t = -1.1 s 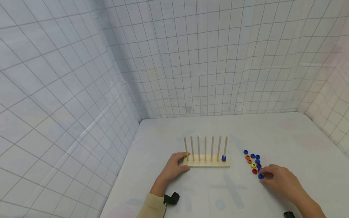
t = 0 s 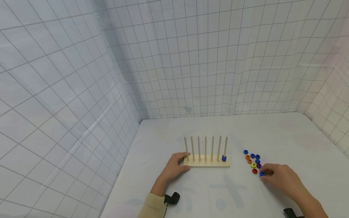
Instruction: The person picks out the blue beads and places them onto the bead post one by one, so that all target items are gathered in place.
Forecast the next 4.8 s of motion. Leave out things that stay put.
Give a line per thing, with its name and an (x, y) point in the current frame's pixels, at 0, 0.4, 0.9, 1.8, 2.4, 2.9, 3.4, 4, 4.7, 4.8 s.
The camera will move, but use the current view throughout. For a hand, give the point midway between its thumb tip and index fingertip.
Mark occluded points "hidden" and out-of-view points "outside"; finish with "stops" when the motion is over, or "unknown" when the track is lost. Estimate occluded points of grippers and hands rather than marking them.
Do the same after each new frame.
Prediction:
blue bead: (262, 174) (261, 171) (257, 165) (249, 155) (245, 149) (242, 145) (239, 141) (235, 137) (229, 135) (229, 135)
right hand: (254, 176) (253, 173) (250, 167) (241, 155) (238, 150) (236, 146) (232, 142) (228, 139) (222, 137) (222, 137)

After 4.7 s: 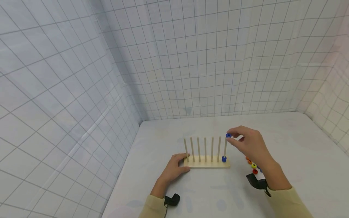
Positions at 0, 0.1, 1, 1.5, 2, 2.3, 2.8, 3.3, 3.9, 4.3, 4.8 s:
blue bead: (228, 136) (228, 136) (226, 137) (226, 138) (226, 139) (226, 140) (225, 141) (225, 142) (225, 144) stops
right hand: (222, 137) (222, 137) (220, 139) (219, 140) (219, 141) (219, 141) (219, 142) (219, 144) (219, 145) (219, 146) (219, 149)

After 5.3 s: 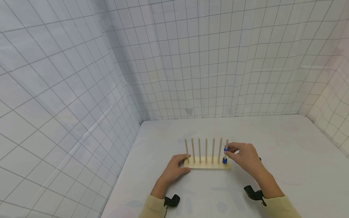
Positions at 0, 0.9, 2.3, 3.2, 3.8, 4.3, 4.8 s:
blue bead: (226, 150) (226, 152) (225, 156) stops
right hand: (220, 151) (220, 153) (219, 157) (219, 158) (219, 159) (225, 157) (237, 157)

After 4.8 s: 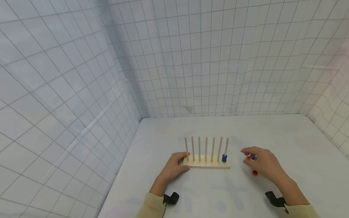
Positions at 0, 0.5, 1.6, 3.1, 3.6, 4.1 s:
right hand: (237, 156) (248, 162) (256, 174) (256, 176) (256, 173) (253, 168)

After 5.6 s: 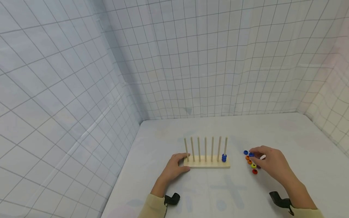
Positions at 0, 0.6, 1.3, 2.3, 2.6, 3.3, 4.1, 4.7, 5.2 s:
blue bead: (251, 154) (248, 152) (246, 149) (242, 143) (241, 141) (236, 137) (229, 135) (227, 136) (227, 137)
right hand: (244, 155) (242, 153) (239, 150) (235, 144) (234, 143) (229, 138) (222, 137) (221, 137) (220, 139)

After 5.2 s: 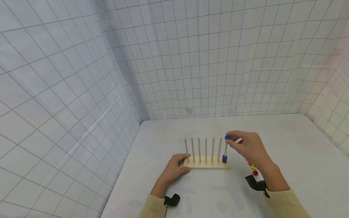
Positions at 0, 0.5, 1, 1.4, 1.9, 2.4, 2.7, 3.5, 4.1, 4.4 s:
blue bead: (227, 137) (227, 138) (227, 140) (227, 141) (227, 143) (226, 144) (226, 144) (226, 147) stops
right hand: (221, 139) (221, 141) (221, 142) (220, 142) (221, 144) (220, 145) (220, 146) (220, 149) stops

